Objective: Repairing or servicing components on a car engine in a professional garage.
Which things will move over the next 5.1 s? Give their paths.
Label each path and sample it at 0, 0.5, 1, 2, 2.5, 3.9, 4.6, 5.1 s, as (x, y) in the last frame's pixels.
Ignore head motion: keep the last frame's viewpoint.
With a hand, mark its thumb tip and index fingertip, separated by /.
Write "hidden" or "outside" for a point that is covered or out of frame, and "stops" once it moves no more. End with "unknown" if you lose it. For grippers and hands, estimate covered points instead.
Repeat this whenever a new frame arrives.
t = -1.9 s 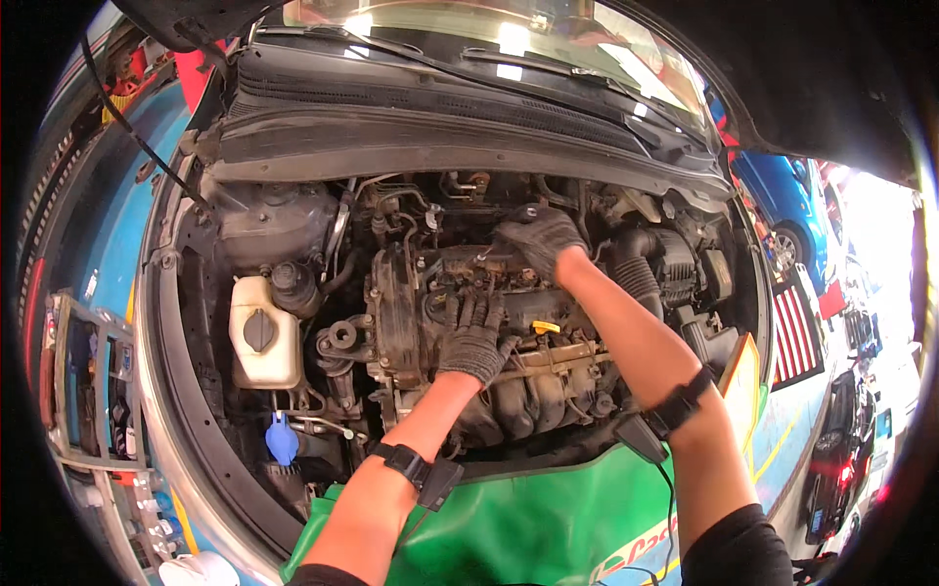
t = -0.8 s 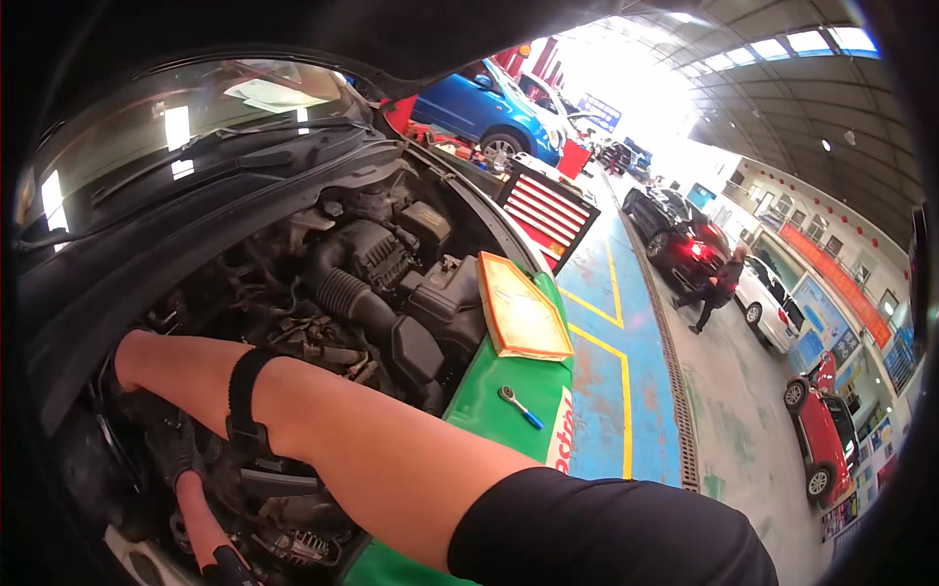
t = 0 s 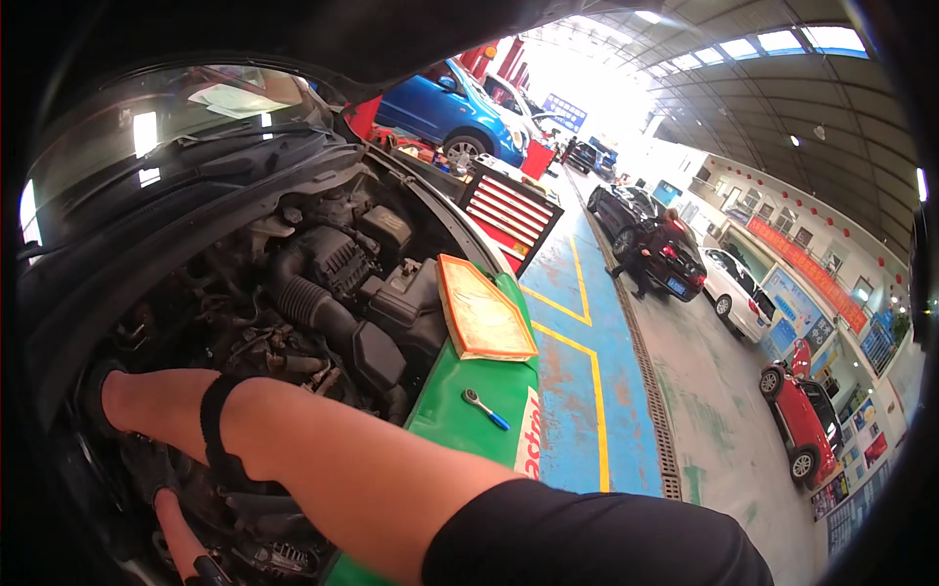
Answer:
long silver ratchet wrench with dark grip: hidden hidden hidden hidden hidden (437, 441) (440, 443) (206, 360)
metal socket extension bar: hidden hidden hidden hidden hidden (122, 413) (171, 415) hidden
left hand: (153, 436)/(133, 427) (146, 447)/(128, 432) (152, 445)/(131, 428) (149, 441)/(131, 428) (146, 432)/(125, 420) (113, 405)/(121, 394) (179, 409)/(160, 408) (172, 412)/(161, 415)

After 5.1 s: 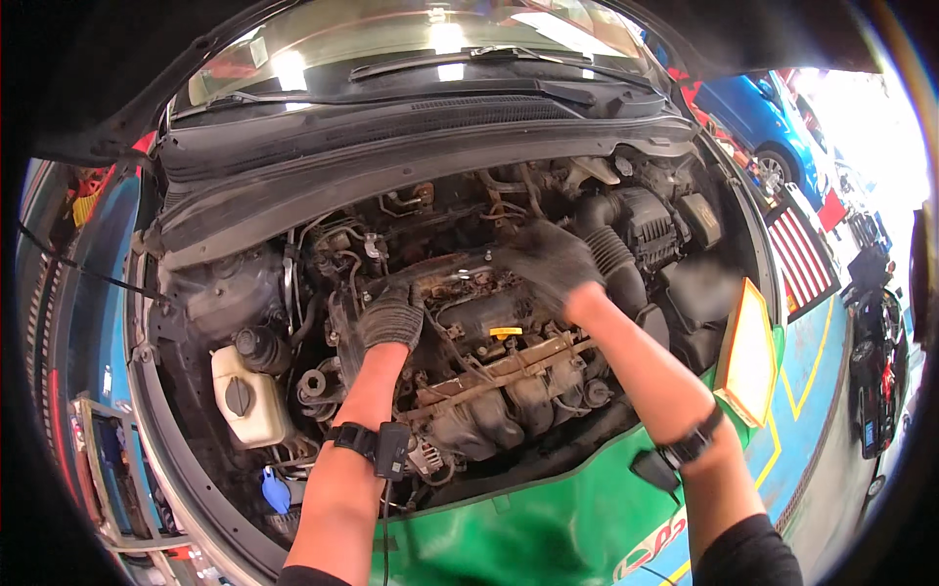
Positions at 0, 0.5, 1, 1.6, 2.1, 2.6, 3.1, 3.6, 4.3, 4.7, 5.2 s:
long silver ratchet wrench with dark grip: (491, 267) hidden hidden hidden hidden hidden hidden hidden (613, 357) (616, 397) (610, 390)
left hand: (416, 289)/(399, 285) (430, 278)/(415, 250) (419, 285)/(406, 263) (417, 284)/(407, 264) (415, 284)/(410, 267) (423, 287)/(412, 267) (421, 291)/(407, 269) (427, 288)/(411, 271) (450, 290)/(452, 273) (411, 299)/(409, 291) (433, 280)/(428, 266)
right hand: (509, 262)/(516, 248) (390, 265)/(391, 254) (387, 243)/(388, 228) (374, 241)/(372, 226) (378, 239)/(376, 225) (375, 245)/(372, 231) (373, 245)/(370, 231) unknown

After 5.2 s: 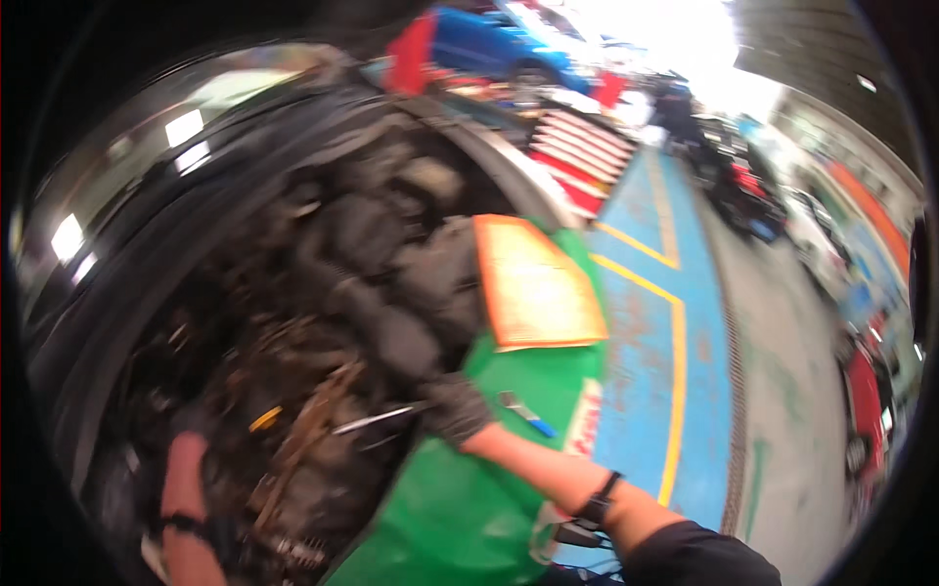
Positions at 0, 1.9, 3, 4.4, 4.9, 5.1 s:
long silver ratchet wrench with dark grip: (384, 416) (399, 404) (232, 361) hidden hidden hidden
left hand: (214, 399)/(208, 387) (179, 383)/(190, 381) (200, 410)/(190, 412) (239, 373)/(230, 368) stops
right hand: (421, 409)/(420, 389) (434, 405)/(430, 386) (248, 345)/(238, 327) (190, 358)/(183, 354) (190, 370)/(177, 363) (197, 364)/(184, 356)

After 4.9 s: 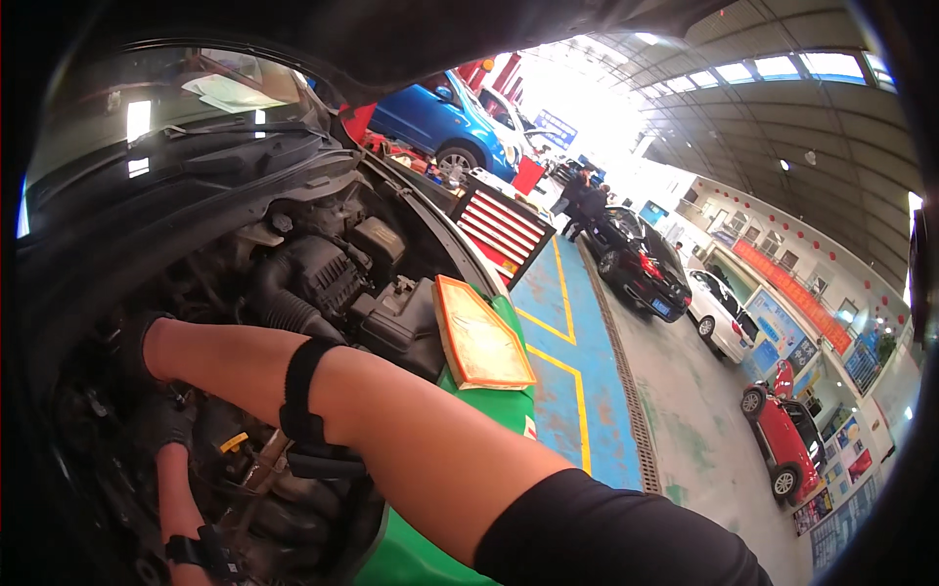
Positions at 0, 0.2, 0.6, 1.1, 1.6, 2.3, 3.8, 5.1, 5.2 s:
long silver ratchet wrench with dark grip: hidden hidden hidden hidden hidden (179, 379) (184, 361) (213, 349) (214, 343)
left hand: (188, 398)/(173, 390) (188, 397)/(173, 387) (188, 402)/(176, 391) (191, 402)/(176, 388) (191, 400)/(173, 387) (197, 402)/(178, 380) (196, 396)/(178, 382) (229, 392)/(222, 385) (216, 376)/(208, 362)
right hand: (142, 376)/(125, 365) (150, 371)/(134, 360) (159, 362)/(141, 350) (152, 367)/(135, 353) (151, 358)/(145, 337) (179, 360)/(166, 355) (197, 346)/(188, 328) (216, 322)/(210, 312) (215, 311)/(206, 304)

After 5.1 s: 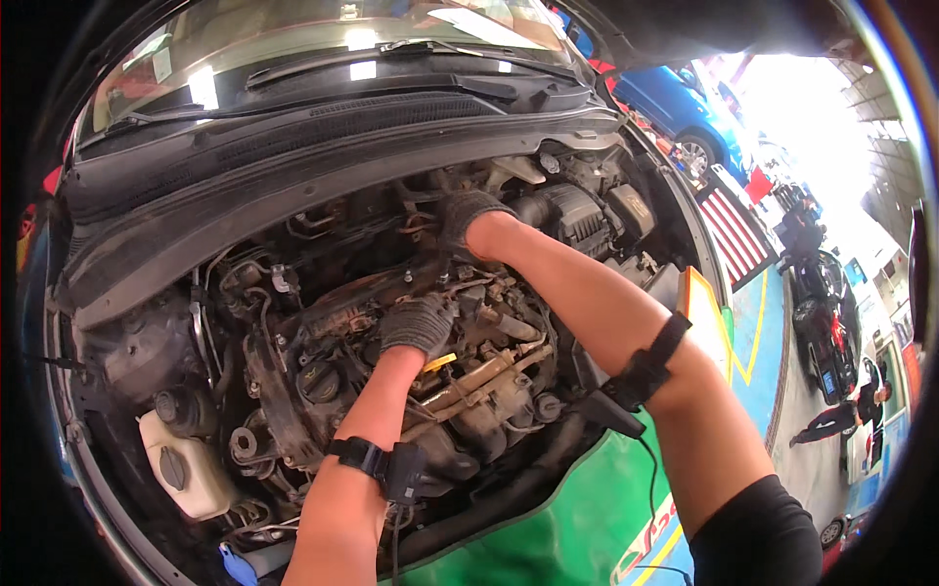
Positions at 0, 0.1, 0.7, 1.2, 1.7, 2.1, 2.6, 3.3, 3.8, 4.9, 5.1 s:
left hand: (446, 310)/(437, 301) (436, 291)/(430, 275) (430, 272)/(420, 261) (420, 275)/(409, 269) (432, 272)/(410, 262) (439, 278)/(415, 271) (435, 275)/(412, 265) (439, 275)/(416, 270) (435, 275)/(415, 266) (436, 283)/(413, 274) (436, 278)/(409, 271)
right hand: (458, 239)/(453, 227) (459, 229)/(450, 219) (437, 221)/(430, 210) (396, 236)/(383, 218) (393, 241)/(378, 219) (387, 244)/(366, 213) (427, 241)/(414, 228) (416, 242)/(408, 229) (429, 250)/(417, 240) (427, 259)/(410, 248) (433, 245)/(422, 230)

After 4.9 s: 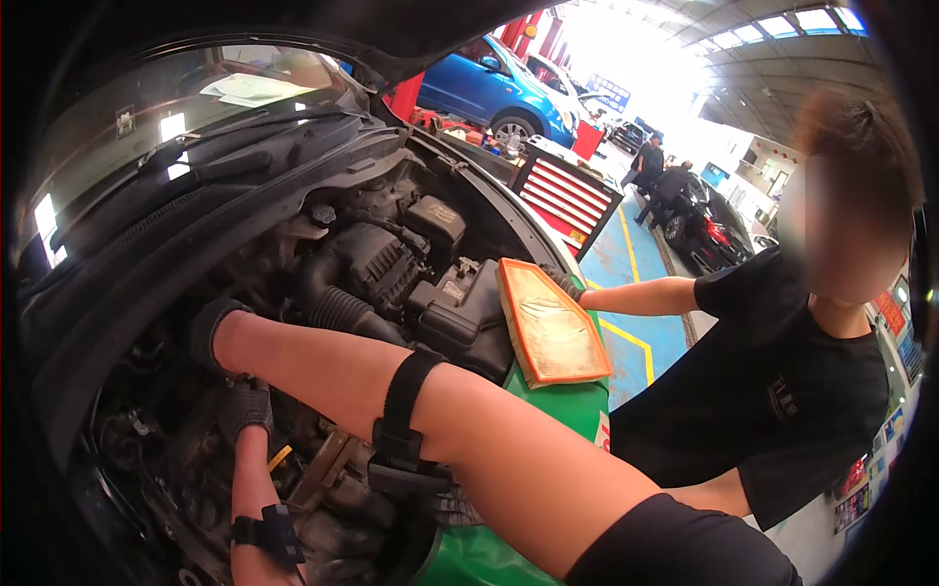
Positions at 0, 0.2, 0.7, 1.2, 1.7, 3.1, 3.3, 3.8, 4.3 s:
long silver ratchet wrench with dark grip: hidden hidden hidden hidden hidden (291, 501) outside (500, 559) (506, 504)
metal socket extension bar: hidden hidden hidden hidden hidden (163, 504) outside hidden hidden
left hand: (263, 375)/(243, 372) (259, 371)/(238, 371) (261, 373)/(244, 376) (260, 370)/(243, 373) (261, 368)/(245, 362) (172, 497)/(180, 494) outside unknown
right hand: (232, 362)/(218, 356) (233, 347)/(222, 335) (243, 358)/(227, 349) (238, 353)/(224, 348) (249, 347)/(238, 336) (375, 557)/(335, 525) outside (542, 570)/(528, 546) (521, 529)/(520, 511)

